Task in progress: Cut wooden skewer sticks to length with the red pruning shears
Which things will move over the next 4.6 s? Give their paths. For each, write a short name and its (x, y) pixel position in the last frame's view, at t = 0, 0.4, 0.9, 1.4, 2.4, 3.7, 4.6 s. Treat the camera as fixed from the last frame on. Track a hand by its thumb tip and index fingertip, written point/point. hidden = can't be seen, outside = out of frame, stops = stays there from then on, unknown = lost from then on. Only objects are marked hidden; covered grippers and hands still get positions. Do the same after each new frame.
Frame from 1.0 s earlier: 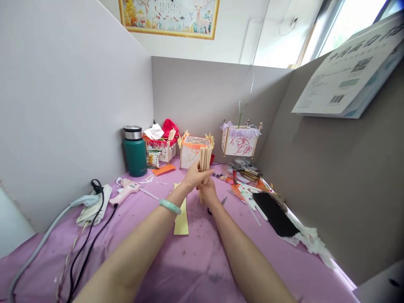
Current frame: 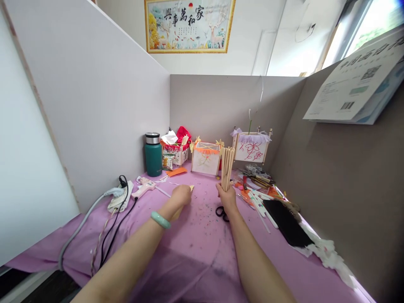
large bundle of wooden skewers: (227, 171) (232, 174) (215, 180) (222, 176) (211, 180) (214, 184) (208, 181)
yellow paper scrap: (187, 195) (186, 190) (187, 195) (197, 196) (198, 194) (209, 194) (197, 186)
left hand: (189, 196)/(189, 196) (189, 184)/(191, 179) (188, 194)/(190, 188) (200, 187)/(201, 187) unknown
right hand: (217, 183)/(219, 185) (216, 181)/(216, 183) (205, 189)/(207, 190) (209, 185)/(209, 187) (203, 195)/(200, 192) (205, 189)/(205, 191) (198, 190)/(200, 192)

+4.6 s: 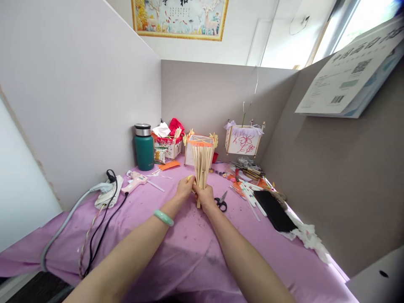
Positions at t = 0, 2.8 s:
left hand: (196, 177)/(196, 184) (207, 178)/(203, 177)

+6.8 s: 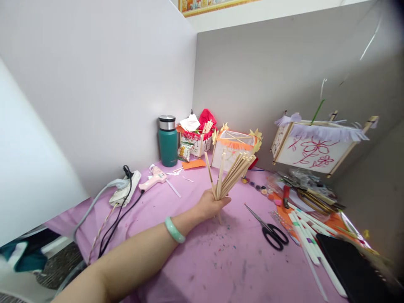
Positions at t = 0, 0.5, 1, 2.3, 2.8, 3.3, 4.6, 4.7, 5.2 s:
large bundle of wooden skewers: (226, 183) (222, 206) (208, 219) (208, 219) (214, 210) (214, 203) (250, 205) (251, 207) (253, 215)
black power plug: (128, 172) (128, 172) (126, 173) hidden (145, 166) stops
left hand: (228, 198)/(227, 195) (225, 225)/(215, 201) (128, 189)/(121, 185) unknown

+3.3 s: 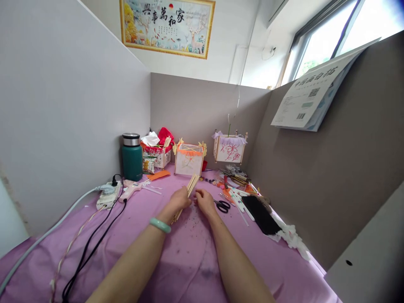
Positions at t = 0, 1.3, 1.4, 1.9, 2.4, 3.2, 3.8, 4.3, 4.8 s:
large bundle of wooden skewers: (184, 196) (207, 186) (207, 187) (209, 191) (218, 187) (217, 188) (216, 189) (216, 190) (208, 190)
small bunch of wooden skewers: hidden hidden hidden (193, 191) (192, 193) (191, 188) (192, 191) (190, 193) (185, 200)
single wooden skewer: hidden hidden hidden hidden hidden hidden hidden (197, 202) (192, 214)
left hand: (190, 200)/(189, 192) (203, 190)/(203, 192) (202, 190)/(203, 194) (201, 193)/(203, 196) (199, 192)/(204, 202) (195, 186)/(203, 197) (196, 186)/(206, 198) (196, 188)/(203, 197) (195, 191)/(196, 203)
right hand: (197, 192)/(195, 190) (201, 184)/(200, 181) (200, 186)/(199, 184) (202, 186)/(202, 186) (209, 182)/(212, 185) (210, 182)/(211, 184) (209, 182)/(211, 182) (211, 186)/(211, 184) (203, 189)/(201, 185)

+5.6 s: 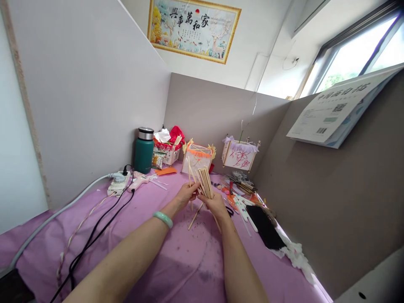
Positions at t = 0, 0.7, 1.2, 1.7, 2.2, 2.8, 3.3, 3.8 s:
large bundle of wooden skewers: (208, 194) (209, 195) (211, 198) (208, 199) (206, 200) (221, 194) (223, 191) (217, 198)
small bunch of wooden skewers: (191, 180) (190, 181) (185, 185) (184, 187) (184, 182) stops
left hand: (201, 183)/(201, 190) (201, 182)/(196, 189) (190, 175)/(191, 180) (189, 175)/(190, 180) (192, 175)/(190, 180) (195, 178)/(195, 180) (201, 186)/(199, 185) (196, 177)/(196, 184)
right hand: (199, 194)/(200, 192) (201, 194)/(203, 198) (203, 194)/(204, 199) (199, 198)/(201, 201) (197, 203)/(199, 200) (215, 187)/(214, 191) (213, 189)/(216, 191) (215, 205)/(219, 200)

